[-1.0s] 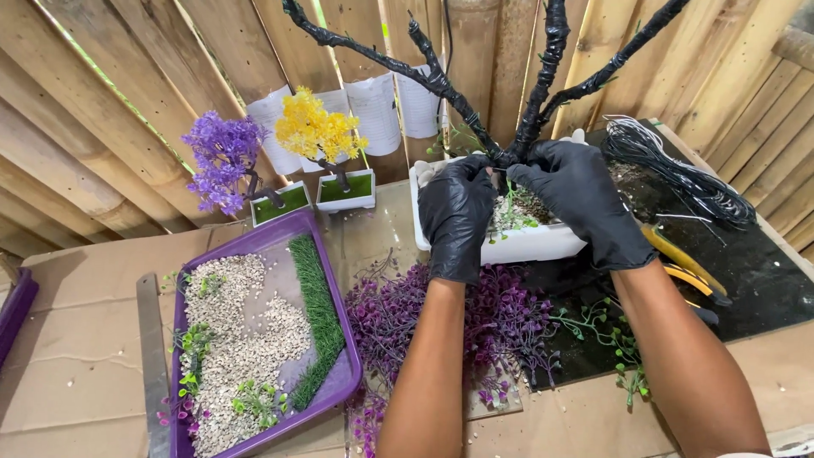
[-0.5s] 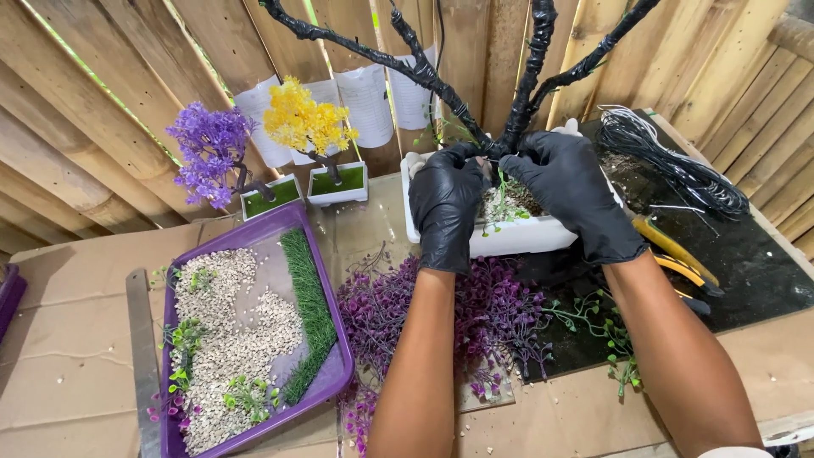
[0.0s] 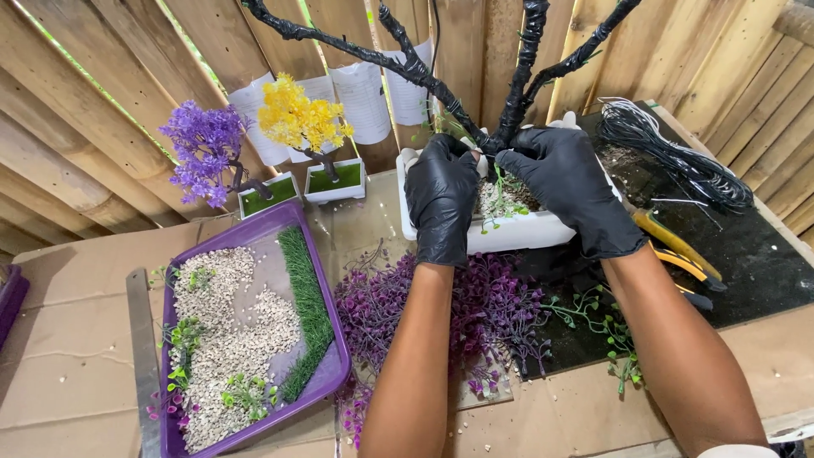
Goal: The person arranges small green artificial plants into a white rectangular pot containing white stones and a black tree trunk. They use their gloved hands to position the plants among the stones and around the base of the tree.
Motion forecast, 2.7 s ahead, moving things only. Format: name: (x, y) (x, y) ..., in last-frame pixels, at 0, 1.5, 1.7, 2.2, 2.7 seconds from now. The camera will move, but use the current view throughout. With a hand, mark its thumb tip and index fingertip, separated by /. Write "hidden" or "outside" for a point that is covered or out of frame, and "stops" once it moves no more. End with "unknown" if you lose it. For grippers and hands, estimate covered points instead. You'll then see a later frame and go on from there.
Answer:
left hand: (475, 150)/(468, 150) (484, 167)/(490, 150) (484, 163)/(487, 149) (486, 167)/(484, 167) (475, 169)/(483, 156)
right hand: (500, 154)/(501, 146) (499, 156)/(500, 143) (499, 154)/(501, 143) (660, 130)/(633, 133) (611, 259)/(650, 243)

